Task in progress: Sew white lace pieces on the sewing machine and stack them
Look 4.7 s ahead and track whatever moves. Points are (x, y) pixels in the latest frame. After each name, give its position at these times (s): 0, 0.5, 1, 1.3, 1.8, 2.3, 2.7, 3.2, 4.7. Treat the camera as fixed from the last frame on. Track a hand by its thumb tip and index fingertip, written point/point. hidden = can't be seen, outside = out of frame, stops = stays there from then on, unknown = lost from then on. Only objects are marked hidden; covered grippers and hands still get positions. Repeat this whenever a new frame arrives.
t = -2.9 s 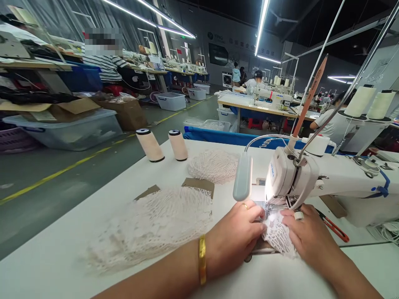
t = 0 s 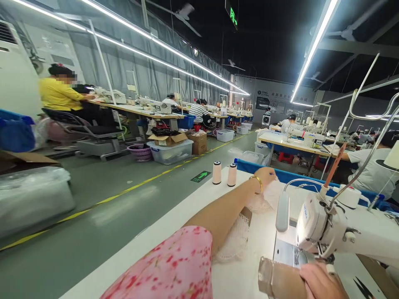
white lace piece: (234, 239) (234, 239) (234, 239) (234, 239) (227, 236) outside outside outside outside

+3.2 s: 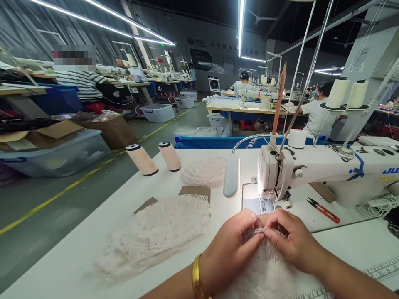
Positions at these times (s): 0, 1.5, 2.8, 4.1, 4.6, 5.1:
white lace piece: (265, 267) (268, 259) (266, 254) (267, 242) (261, 222) (262, 213)
left hand: (264, 231)/(254, 241) (261, 238)/(262, 235) (261, 226)/(262, 238) (262, 223)/(265, 227) (257, 243)/(257, 248) (257, 223)/(259, 225)
right hand: (266, 230)/(268, 234) (269, 232)/(271, 241) (272, 218)/(271, 221) (276, 213)/(266, 214) (271, 256)/(273, 246) (276, 208)/(274, 216)

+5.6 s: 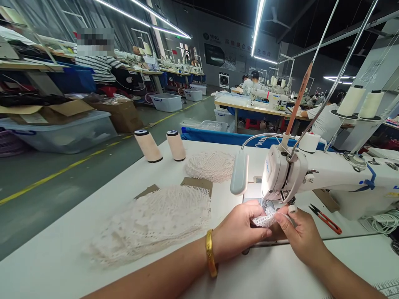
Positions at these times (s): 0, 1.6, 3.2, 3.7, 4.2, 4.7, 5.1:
white lace piece: (265, 218) (270, 211) (259, 200) (257, 201) (265, 242) (266, 232) (264, 220)
left hand: (269, 232)/(264, 233) (268, 218)/(264, 230) (260, 213)/(259, 221) (260, 219)/(249, 219) (257, 229)/(256, 235) (260, 226)/(260, 232) (258, 234)/(262, 244)
right hand: (278, 213)/(276, 224) (280, 223)/(268, 228) (283, 223)/(265, 218) (280, 223)/(263, 217) (280, 229)/(273, 237) (284, 226)/(274, 230) (282, 229)/(269, 232)

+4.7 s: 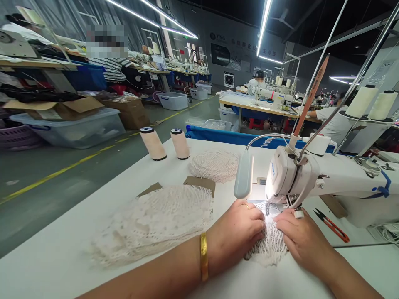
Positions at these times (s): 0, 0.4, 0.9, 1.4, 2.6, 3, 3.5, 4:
white lace piece: (269, 237) (268, 224) (265, 214) (260, 200) (248, 220) (247, 245) (262, 267) (265, 268)
left hand: (263, 230)/(263, 236) (262, 239)/(266, 249) (261, 239)/(262, 249) unknown
right hand: (288, 231)/(277, 235) (286, 234)/(272, 237) (283, 236)/(271, 241) (288, 227)/(269, 221) (268, 248)/(247, 235) outside/(239, 296) (272, 235)/(272, 229) (275, 232)/(273, 240)

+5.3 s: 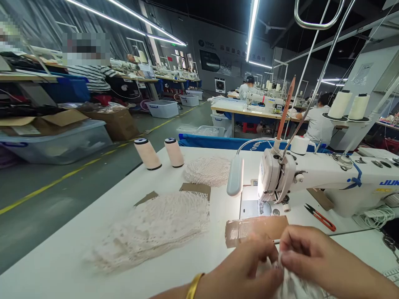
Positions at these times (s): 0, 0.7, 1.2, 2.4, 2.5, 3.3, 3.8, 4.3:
white lace piece: (284, 281) (267, 246) (267, 235) (267, 213) (269, 213) (270, 210) (269, 215) (267, 212)
left hand: (273, 264)/(275, 267) (261, 228)/(255, 241) (259, 223)/(258, 232) (256, 222)/(263, 223) (257, 223)/(261, 222) (262, 215)/(260, 221) (259, 231)/(260, 239) (256, 224)/(263, 229)
right hand: (281, 261)/(284, 265) (272, 227)/(264, 228) (273, 224)/(262, 225) (273, 221)/(268, 226) (273, 216)/(270, 222) (269, 212)/(268, 218) (265, 242)/(269, 245) (267, 234)/(266, 236)

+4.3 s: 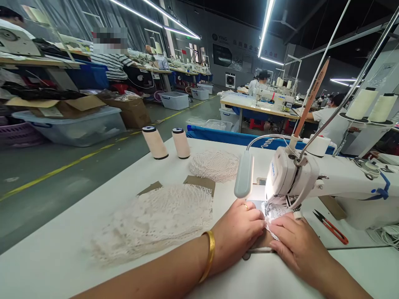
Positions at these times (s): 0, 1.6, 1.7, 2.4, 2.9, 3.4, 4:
white lace piece: (273, 215) (258, 201) (259, 212) (261, 215) (261, 215) (262, 216) (259, 207)
left hand: (261, 228)/(268, 233) (252, 216)/(251, 221) (256, 231)/(247, 240) (262, 232)/(260, 243) (261, 232)/(258, 243) (260, 238)/(263, 249) (257, 230)/(261, 236)
right hand: (272, 239)/(270, 241) (277, 231)/(269, 223) (277, 231)/(266, 227) (278, 230)/(267, 230) (279, 229)/(267, 231) (280, 234)/(266, 233) (279, 227)/(267, 222)

